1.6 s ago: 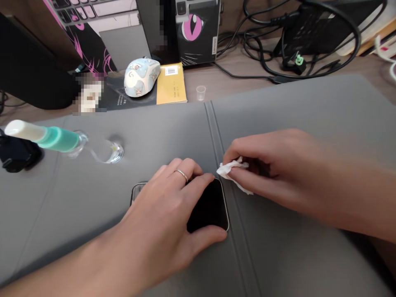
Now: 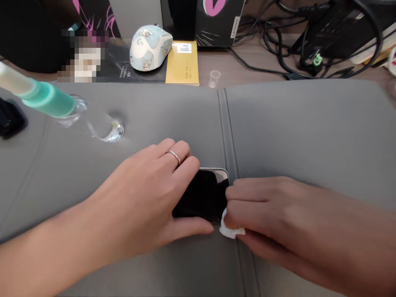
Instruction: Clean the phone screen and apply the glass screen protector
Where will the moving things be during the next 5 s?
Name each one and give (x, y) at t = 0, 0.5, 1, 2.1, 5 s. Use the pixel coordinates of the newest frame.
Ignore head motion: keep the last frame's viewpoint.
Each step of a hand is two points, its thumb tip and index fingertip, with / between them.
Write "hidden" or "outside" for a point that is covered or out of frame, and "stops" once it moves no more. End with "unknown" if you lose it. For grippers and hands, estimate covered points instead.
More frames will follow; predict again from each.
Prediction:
crumpled white tissue: (230, 226) (210, 219) (190, 212) (210, 153) (207, 146)
black-edged glass screen protector: (198, 195) (198, 195) (198, 195) (198, 195) (176, 196)
left hand: (210, 217)/(190, 175) (160, 253)/(186, 164) (131, 201)/(160, 173) (157, 239)/(179, 159) (151, 207)/(171, 175)

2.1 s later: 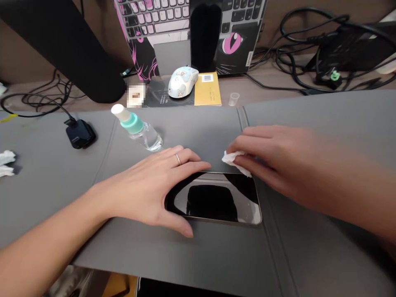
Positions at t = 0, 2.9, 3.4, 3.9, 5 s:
black-edged glass screen protector: (214, 197) (210, 200) (212, 200) (208, 197) (214, 137)
left hand: (196, 235)/(209, 166) (187, 207)/(203, 179) (186, 207)/(200, 180) (189, 211)/(201, 178) (199, 174)/(171, 85)

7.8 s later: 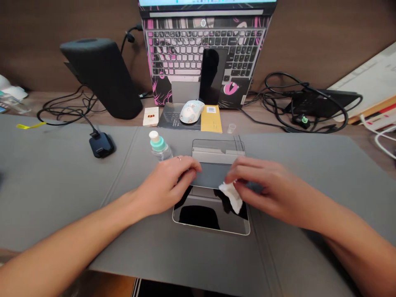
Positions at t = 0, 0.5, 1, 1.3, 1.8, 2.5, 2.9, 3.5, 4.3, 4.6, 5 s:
crumpled white tissue: (231, 195) (207, 193) (227, 196) (202, 217) (197, 212) (189, 199) (184, 191) (189, 190) (205, 194) (217, 205) (238, 222)
left hand: (194, 170)/(200, 174) (190, 172)/(190, 178) (180, 174)/(181, 180) (179, 174)/(181, 180) (181, 175)/(181, 181) (185, 167)/(183, 179) (186, 165)/(185, 177) (185, 164)/(190, 170) (188, 167)/(187, 174) (188, 169)/(177, 178) (189, 170)/(176, 180)
right hand: (234, 181)/(228, 188) (210, 189)/(200, 192) (223, 192)/(218, 197) (200, 230)/(192, 223) (199, 218)/(195, 216) (185, 221)/(180, 205) (179, 239)/(175, 203) (186, 242)/(181, 208) (209, 210)/(200, 218) unknown

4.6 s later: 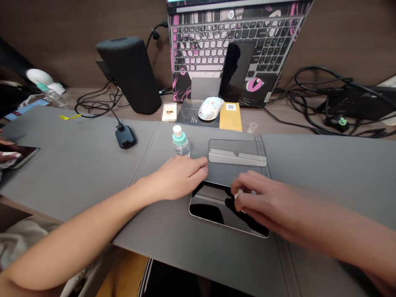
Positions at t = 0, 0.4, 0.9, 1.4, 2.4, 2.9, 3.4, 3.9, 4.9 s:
crumpled white tissue: (233, 205) (255, 225) (259, 197) (246, 214) (235, 207) (239, 209) (238, 209) (233, 181) (209, 199)
left hand: (206, 167)/(195, 174) (207, 168)/(193, 176) (207, 168)/(192, 176) (208, 169)/(193, 177) (211, 170)/(193, 178) (213, 173)/(193, 181) (211, 170)/(194, 178) (210, 170)/(195, 176) (207, 168)/(197, 176)

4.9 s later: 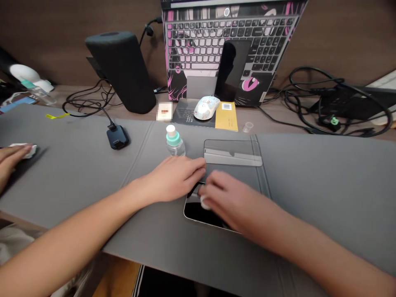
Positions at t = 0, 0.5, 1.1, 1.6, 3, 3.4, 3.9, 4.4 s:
crumpled white tissue: (205, 202) (227, 174) (219, 175) (197, 198) (198, 183) (201, 204) (242, 195) (261, 189)
left hand: (203, 171)/(193, 178) (206, 170)/(194, 180) (215, 176)/(203, 186) (204, 158)/(211, 161) (201, 156)/(209, 163) (204, 157)/(211, 163) (211, 168)/(211, 175) (204, 233)/(209, 187)
right hand: (206, 205)/(206, 213) (230, 172)/(224, 174) (223, 176)/(212, 171) (207, 196)/(204, 205) (204, 200)/(193, 200) (214, 208)/(208, 215) (236, 207)/(243, 215) (256, 187)/(259, 194)

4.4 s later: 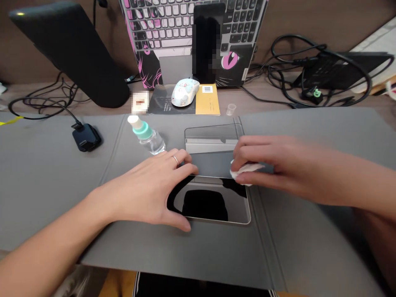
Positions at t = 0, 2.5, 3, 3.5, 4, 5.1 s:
crumpled white tissue: (244, 172) (235, 170) (232, 165) (217, 178) (213, 174) (231, 173)
left hand: (190, 225)/(193, 177) (187, 218)/(189, 187) (187, 220)/(188, 188) stops
right hand: (238, 170)/(243, 176) (236, 163)/(232, 172) (232, 167)/(233, 176) (220, 172)/(229, 182) (218, 167)/(224, 178) (222, 170)/(231, 180)

